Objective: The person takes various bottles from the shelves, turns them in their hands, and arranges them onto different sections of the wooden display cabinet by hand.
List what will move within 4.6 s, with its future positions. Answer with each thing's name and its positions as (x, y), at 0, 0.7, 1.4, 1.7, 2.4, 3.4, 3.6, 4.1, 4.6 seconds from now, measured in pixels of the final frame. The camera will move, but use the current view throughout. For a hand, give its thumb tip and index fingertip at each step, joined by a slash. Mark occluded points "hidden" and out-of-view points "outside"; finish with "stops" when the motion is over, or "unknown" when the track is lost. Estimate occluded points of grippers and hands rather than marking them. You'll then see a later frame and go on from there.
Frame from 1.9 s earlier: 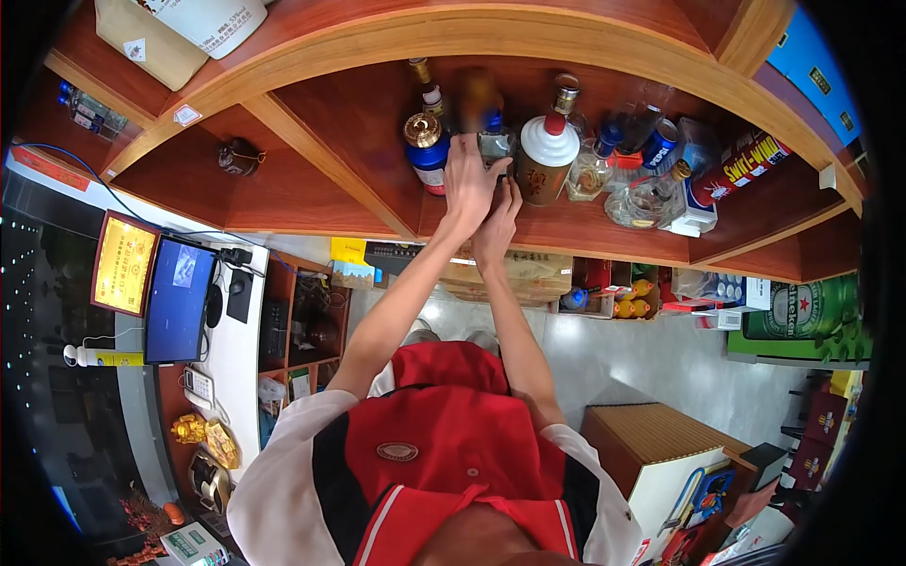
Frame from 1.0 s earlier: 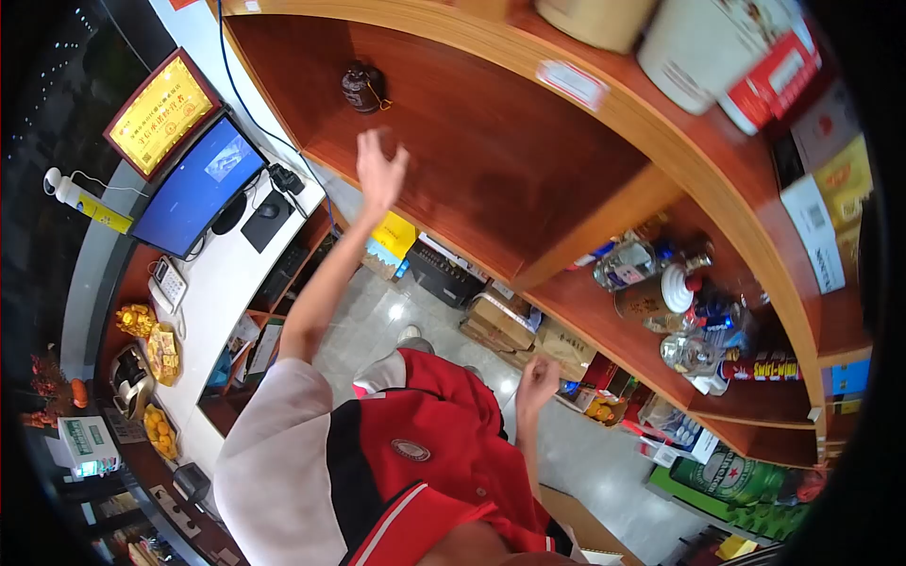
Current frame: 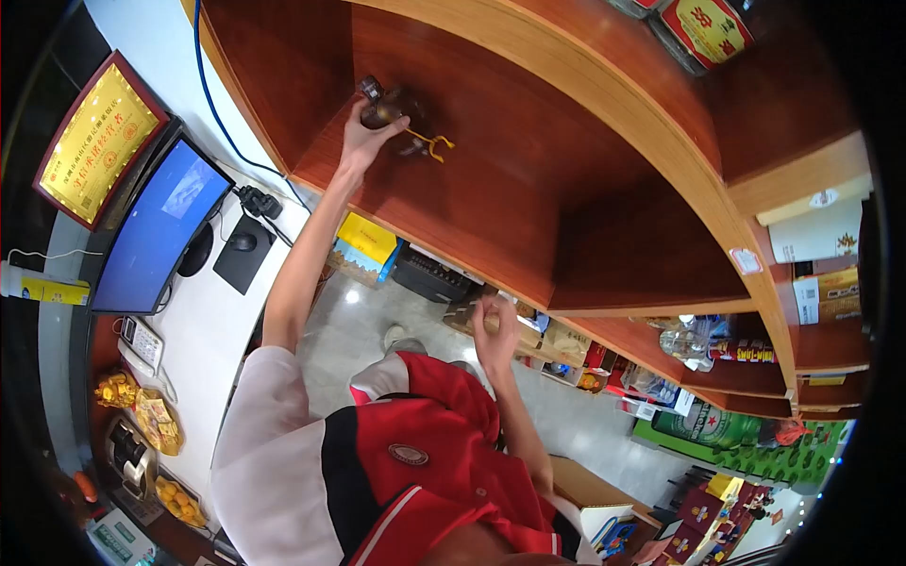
round brown liquor jug with yellow cord: (388, 110) (473, 244) (570, 368) (614, 337) (602, 301) (620, 308) stops
left hand: (408, 122)/(382, 102) (397, 233)/(425, 220) (587, 409)/(599, 361) (625, 378)/(642, 334) (611, 334)/(631, 304) (622, 338)/(647, 308) (624, 342)/(649, 314) (631, 360)/(649, 335) (643, 358)/(658, 340)
right hand: (476, 304)/(484, 302) (477, 290)/(499, 253) (562, 411)/(582, 367) (598, 365)/(628, 343) (591, 324)/(622, 309) (609, 343)/(645, 335) (614, 369)/(642, 368) (617, 413)/(633, 416) (644, 428)/(651, 427)

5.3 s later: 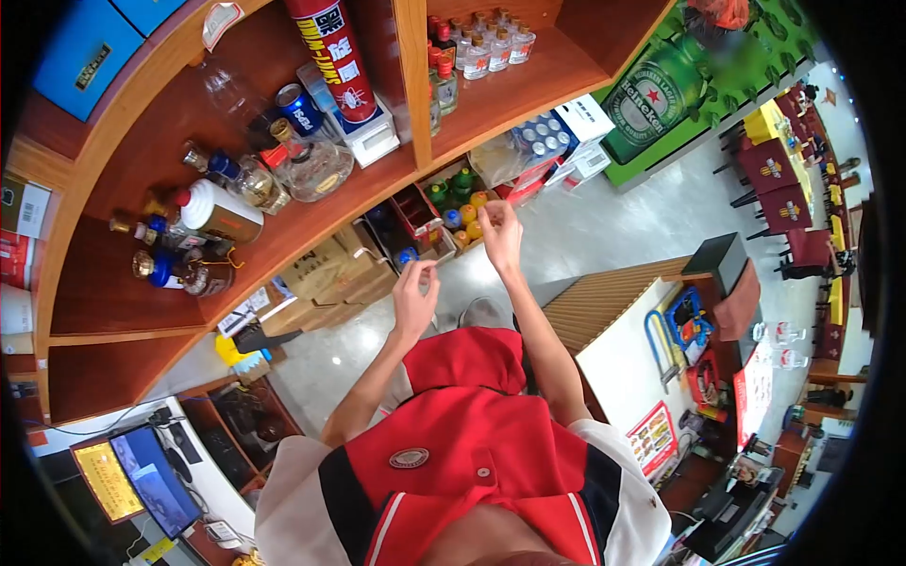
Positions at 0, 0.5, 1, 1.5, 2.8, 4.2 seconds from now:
small clear bottle with red cap: (433, 110) (433, 110) (427, 105) (493, 122) (224, 451) (99, 344)
left hand: (434, 273)/(432, 263) (467, 114)/(440, 88) (448, 100)/(416, 86) (488, 109)/(438, 103) (212, 463)/(205, 456) (101, 352)/(91, 354)
right hand: (481, 209)/(488, 208) (465, 101)/(468, 97) (444, 115)/(438, 108) (502, 147)/(510, 124) (245, 449)/(230, 438) (105, 346)/(107, 342)

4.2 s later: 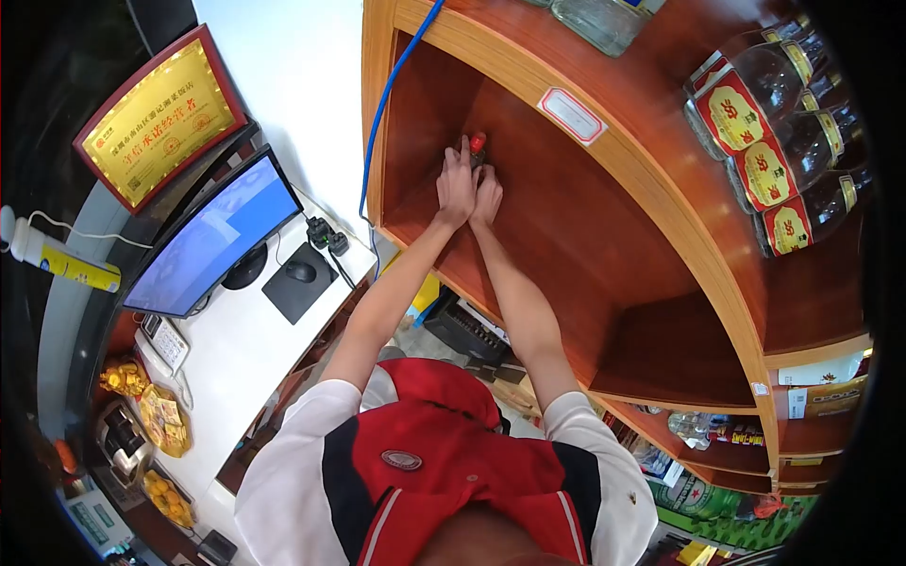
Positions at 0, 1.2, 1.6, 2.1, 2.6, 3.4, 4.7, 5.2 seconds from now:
small clear bottle with red cap: (711, 445) (711, 445) (711, 445) (711, 445) (711, 445) (711, 460) (614, 528) (568, 475)
left hand: (477, 169)/(463, 137) (551, 356)/(552, 341) (594, 464)/(595, 458) (618, 492)/(616, 490) (702, 476)/(714, 465) (716, 467)/(722, 458) (616, 527)/(612, 514) (581, 477)/(560, 468)
right hand: (476, 168)/(477, 168) (571, 401)/(548, 407) (600, 501)/(590, 501) (631, 516)/(625, 515) (691, 476)/(692, 474) (702, 463)/(707, 461) (604, 539)/(622, 532) (562, 483)/(576, 472)

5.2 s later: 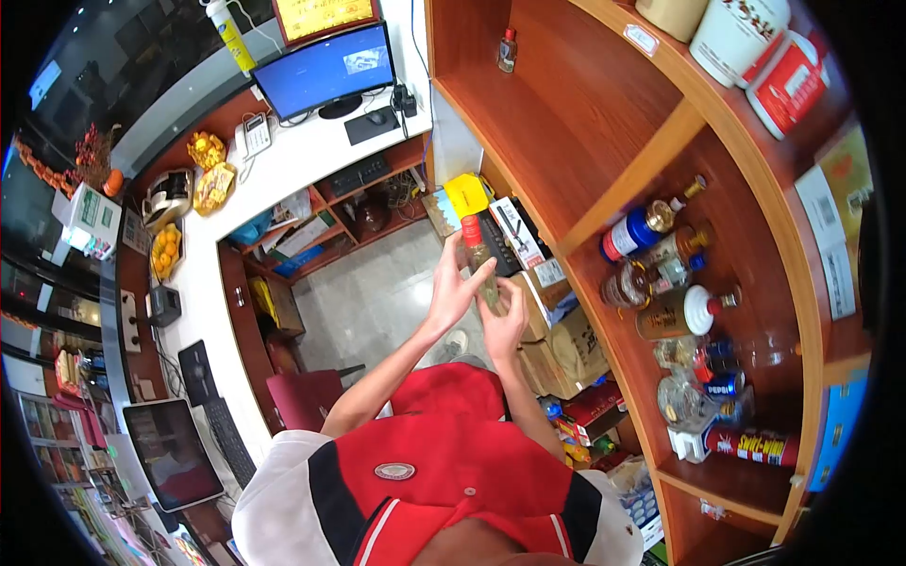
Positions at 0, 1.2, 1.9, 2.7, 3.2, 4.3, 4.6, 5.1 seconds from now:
small clear bottle with red cap: (481, 265) (500, 57) stops
small clear bottle with red cap: (717, 476) (717, 476) (717, 476) (717, 476) (717, 476) (717, 476) (711, 475) (694, 531)
left hand: (492, 264)/(471, 232) (502, 55)/(491, 39) (493, 53)/(490, 33) (510, 212)/(518, 207) (533, 425)/(539, 425) (684, 501)/(704, 487) (693, 498)/(709, 479) (695, 523)/(702, 504)
right hand: (477, 296)/(496, 283) (496, 67)/(504, 65) (502, 63)/(506, 61) (534, 254)/(503, 261) (525, 458)/(516, 447) (701, 477)/(712, 480) (697, 474)/(705, 475) (671, 534)/(685, 537)

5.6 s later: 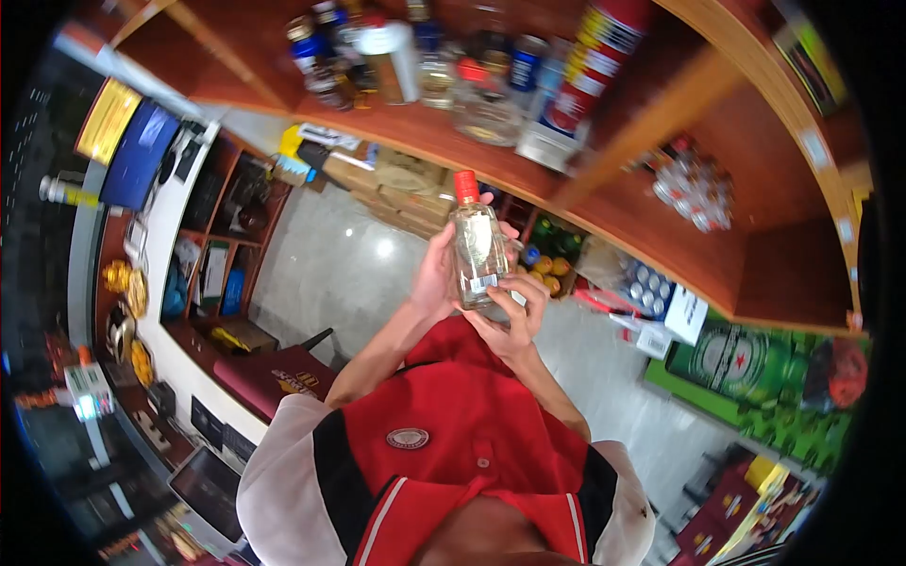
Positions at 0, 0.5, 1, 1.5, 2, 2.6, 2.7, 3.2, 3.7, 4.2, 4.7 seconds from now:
small clear bottle with red cap: (478, 248) (234, 213) (198, 128) (200, 76) (199, 56) (200, 50) hidden hidden hidden hidden hidden
left hand: (447, 218)/(487, 196) (217, 205)/(233, 186) (198, 121)/(191, 118) (200, 72)/(190, 70) (198, 57)/(187, 54) (197, 54)/(189, 50) (197, 54)/(191, 51) (230, 121)/(236, 122) (284, 209)/(290, 209) (371, 204)/(380, 203) (440, 121)/(447, 115)
right hand: (461, 303)/(489, 290) (255, 251)/(252, 224) (213, 147)/(215, 128) (212, 89)/(215, 79) (209, 63)/(214, 61) (207, 57)/(214, 56) (196, 56)/(206, 53) (229, 125)/(234, 144) (280, 266)/(279, 272) (344, 280)/(347, 282) (450, 176)/(443, 189)

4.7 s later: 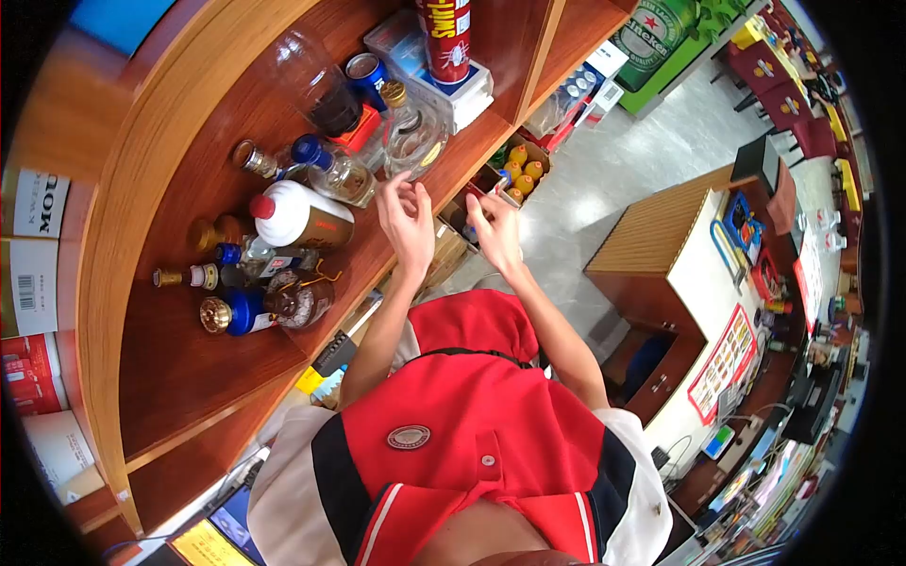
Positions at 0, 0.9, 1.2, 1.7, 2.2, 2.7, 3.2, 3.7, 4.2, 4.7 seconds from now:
small clear bottle with red cap: hidden (533, 24) (530, 28) (596, 41) (624, 150) (402, 447) (273, 498) (213, 471) (193, 466) (178, 459)
left hand: (417, 186)/(412, 176) (562, 35)/(542, 9) (541, 38)/(514, 13) (587, 50)/(556, 19) (582, 133)/(567, 105) (383, 410)/(342, 380) (264, 479)/(247, 491) (211, 457)/(197, 470) (195, 453)/(182, 462) (184, 449)/(170, 452)
right hand: (470, 202)/(475, 217) (515, 59)/(505, 43) (513, 63)/(505, 54) (576, 93)/(586, 77) (592, 213)/(617, 193) (442, 422)/(440, 413) (303, 470)/(286, 461) (237, 453)/(226, 446) (214, 447)/(203, 441) (196, 442)/(191, 437)

